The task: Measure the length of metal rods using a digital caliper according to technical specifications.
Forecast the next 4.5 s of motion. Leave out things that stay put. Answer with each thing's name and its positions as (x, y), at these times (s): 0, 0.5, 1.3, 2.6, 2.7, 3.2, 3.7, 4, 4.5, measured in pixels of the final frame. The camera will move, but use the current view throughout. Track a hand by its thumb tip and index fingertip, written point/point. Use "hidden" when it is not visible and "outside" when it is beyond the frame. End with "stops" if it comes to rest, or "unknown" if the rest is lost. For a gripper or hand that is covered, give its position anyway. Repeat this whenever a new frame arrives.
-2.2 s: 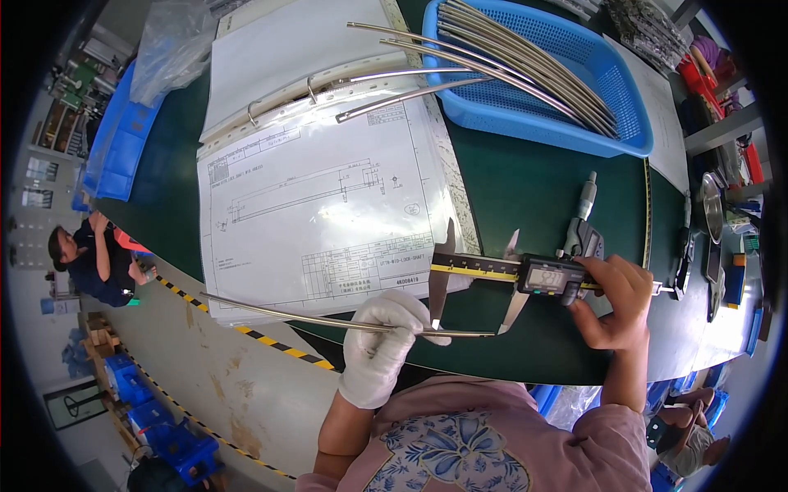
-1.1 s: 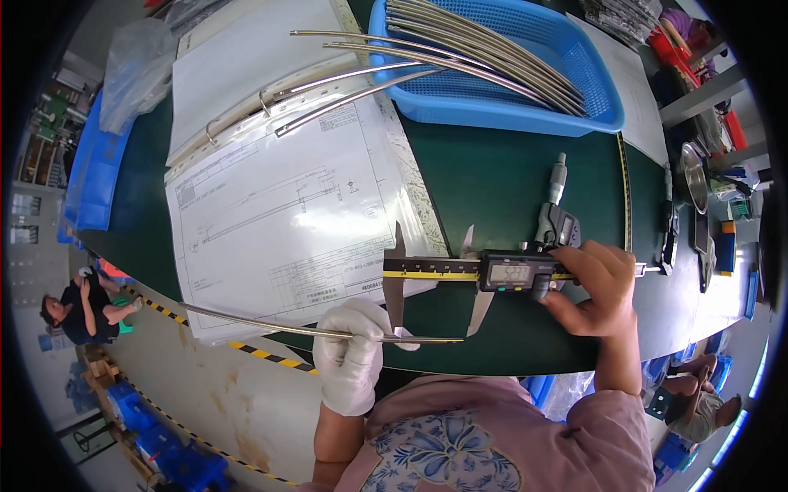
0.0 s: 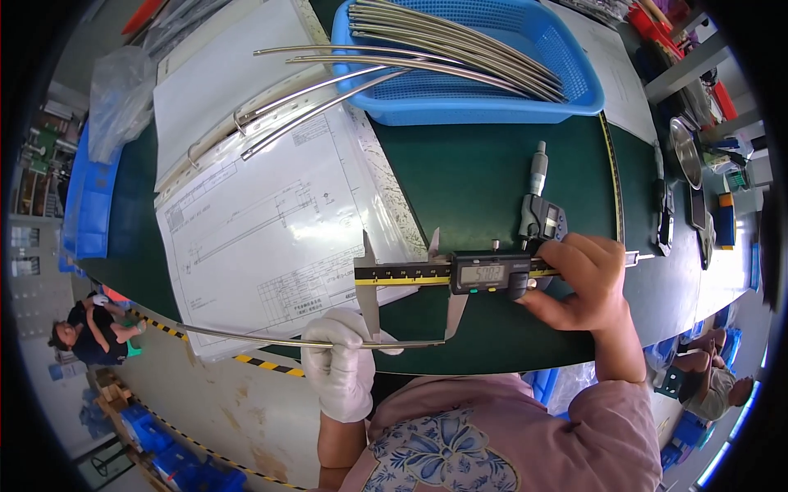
short digital caliper: (490, 271) (495, 273) (551, 238) (560, 259) (558, 253) (611, 212) (551, 250) (481, 285) (474, 282)
thin metal rod: (308, 343) (316, 340) (174, 243) hidden hidden hidden hidden hidden hidden
thin metal rod: hidden hidden hidden (463, 53) (468, 46) (193, 206) (463, 317) stops
left hand: (345, 343)/(350, 341) (328, 339)/(350, 337) (222, 306)/(241, 319) (472, 50)/(467, 48) (482, 38)/(476, 39) (79, 167)/(144, 174) (455, 312)/(485, 302) (464, 310)/(491, 293) (464, 311)/(489, 292)
right hand: (521, 289)/(546, 256) (523, 292)/(549, 259) (568, 265)/(590, 232) (576, 277)/(598, 245) (574, 273)/(595, 244) (617, 241)/(639, 224) (571, 273)/(596, 219) (514, 301)/(521, 253) (507, 295)/(510, 249)

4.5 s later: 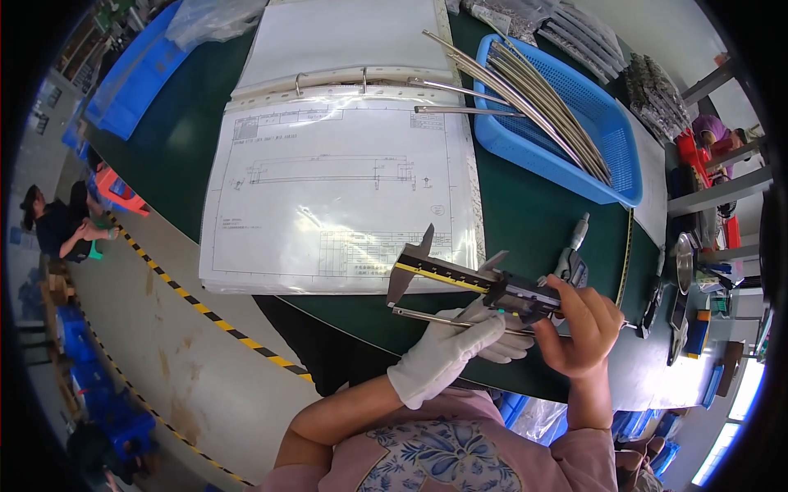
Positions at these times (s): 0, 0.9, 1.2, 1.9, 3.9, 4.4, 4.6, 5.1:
short digital caliper: (517, 296) (515, 299) (514, 298) (518, 296) (658, 265) (674, 285) (672, 282) (664, 271)
thin metal rod: (492, 328) (491, 325) (490, 324) (491, 325) outside (526, 149) (517, 134) (517, 134)
left hand: (500, 319)/(515, 313) (501, 318)/(514, 311) (499, 316)/(513, 309) (503, 314)/(518, 315) outside/(422, 44) (548, 169)/(527, 148) (568, 132)/(554, 120) (551, 97)/(546, 97)
right hand: (537, 315)/(555, 277) (546, 315)/(561, 276) (544, 313)/(560, 274) (540, 310)/(561, 279) (649, 292)/(670, 279) (661, 304)/(678, 300) (661, 302)/(679, 296) (650, 295)/(673, 289)

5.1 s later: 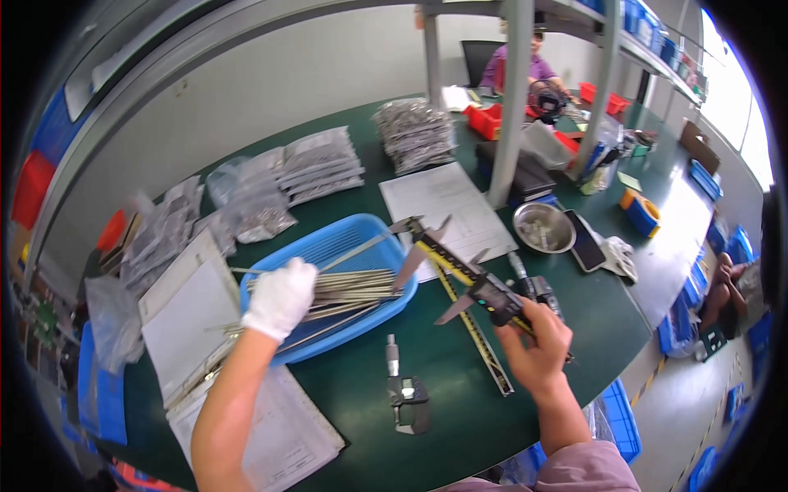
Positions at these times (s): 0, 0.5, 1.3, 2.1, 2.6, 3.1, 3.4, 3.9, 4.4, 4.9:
short digital caliper: (494, 296) (513, 271) (432, 303) (352, 439) (360, 455) (362, 457) (358, 460) (359, 457) (350, 453) (352, 449)
thin metal rod: (326, 267) (197, 378) (224, 461) (361, 470) (374, 476) (370, 478) stops
left hand: (304, 279)/(302, 282) (204, 389)/(213, 393) (191, 457)/(207, 454) (338, 475)/(354, 465) (358, 483)/(364, 477) (357, 482)/(361, 480) (359, 485)/(360, 476) (357, 480)/(361, 473) (347, 480)/(354, 475) (349, 480)/(355, 470)
right hand: (502, 325)/(518, 298) (523, 304)/(533, 282) (453, 320)/(455, 306) (370, 443)/(355, 411) (379, 457)/(363, 428) (381, 457)/(366, 429) (380, 460)/(363, 432) (374, 458)/(365, 432) (373, 456)/(364, 435) (379, 451)/(357, 426)

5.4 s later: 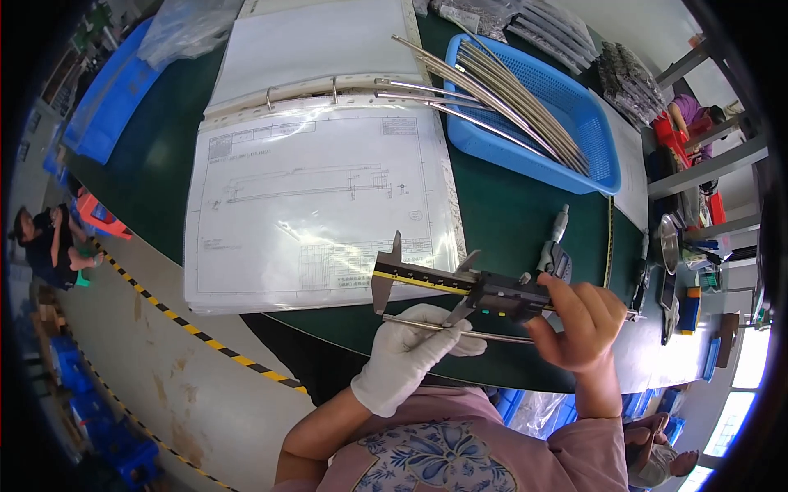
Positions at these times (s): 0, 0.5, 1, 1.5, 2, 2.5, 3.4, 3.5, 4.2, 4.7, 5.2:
short digital caliper: (502, 296) (501, 293) (497, 293) (488, 291) (488, 287) (487, 287) (484, 286) (487, 287) (591, 260) (614, 257) (570, 257)
thin metal rod: (478, 335) (475, 337) (473, 337) (468, 337) (468, 334) (467, 334) (466, 334) (469, 335) (478, 324) (487, 320) (454, 332)
left hand: (456, 328)/(464, 323) (453, 332)/(461, 324) (445, 330)/(456, 326) (438, 327)/(449, 325) (436, 326)/(447, 322) unknown
right hand: (528, 312)/(549, 276) (524, 311)/(551, 283) (523, 311)/(546, 282) (518, 310)/(540, 282) (517, 305)/(540, 282) (517, 305)/(539, 282) (516, 305)/(537, 278) (517, 307)/(538, 278) (588, 287)/(614, 281) (608, 281)/(628, 265) (577, 291)/(581, 287)

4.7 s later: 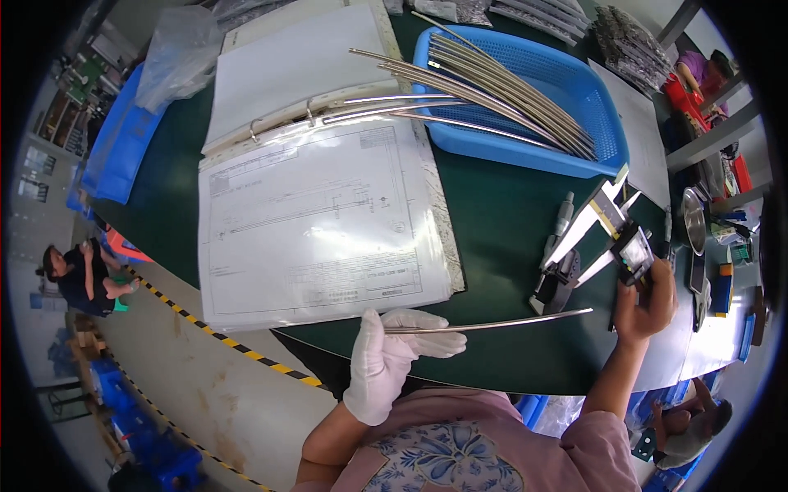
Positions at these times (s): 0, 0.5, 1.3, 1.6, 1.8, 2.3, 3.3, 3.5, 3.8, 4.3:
short digital caliper: (630, 247) (579, 251) (531, 266) (518, 320) (498, 341) (487, 349) (473, 358) (526, 323) (507, 281) (505, 282)
thin metal rod: (485, 326) (449, 340) (400, 339) (365, 349) (351, 344) (349, 347) (350, 359) (322, 389) (305, 377) (359, 354)
left hand: (363, 307)/(442, 323) (345, 332)/(389, 337) (449, 331)/(485, 335) (424, 324)/(450, 317) (378, 316)/(421, 315) (382, 317)/(420, 317) (386, 327)/(424, 327) (346, 366)/(375, 354) (318, 369)/(351, 372) (307, 371)/(353, 371)
right hand: (624, 275)/(647, 255) (586, 291)/(595, 283) (528, 308)/(553, 287) (525, 343)/(553, 305) (509, 351)/(529, 313) (498, 352)/(518, 314) (479, 360)/(539, 328) (512, 327)/(570, 303) (500, 289)/(558, 274) (501, 294)/(556, 273)

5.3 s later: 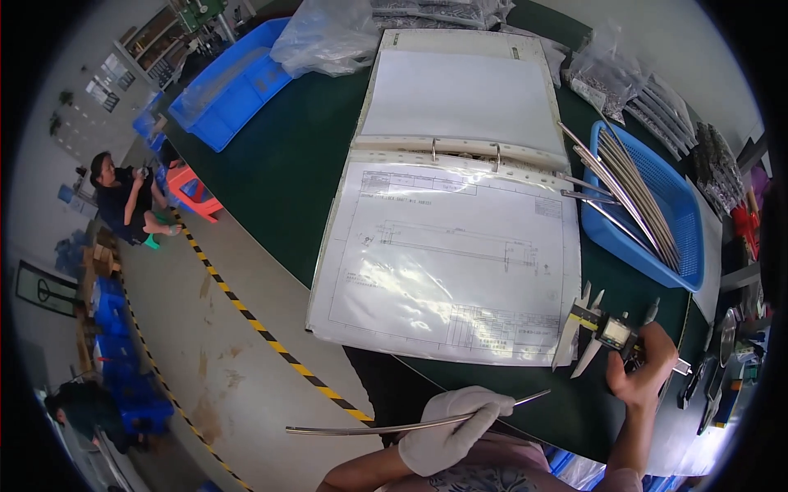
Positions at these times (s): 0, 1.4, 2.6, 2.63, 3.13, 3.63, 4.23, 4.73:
short digital caliper: (621, 337) (601, 414) (716, 307) (714, 304) (703, 297) (690, 315) (690, 315) hidden
long digital caliper: (684, 328) (684, 328) (684, 328) (684, 328) (684, 328) (684, 328) (680, 303) (731, 317)
thin metal rod: (422, 426) (441, 381) (517, 396) (516, 395) (506, 387) (504, 385) (505, 382) (499, 381)
left hand: (491, 408)/(507, 401) (468, 369)/(484, 380) (522, 384)/(519, 390) (520, 384)/(518, 390) (500, 375)/(502, 379) (492, 370)/(494, 375) (487, 366)/(489, 371) (475, 365)/(487, 369)
right hand: (609, 350)/(638, 351) (603, 417)/(646, 400) (708, 293)/(708, 303) (705, 290)/(706, 300) (692, 280)/(698, 290) (680, 249)/(695, 237) (673, 246)/(685, 256) (719, 250)/(722, 260)

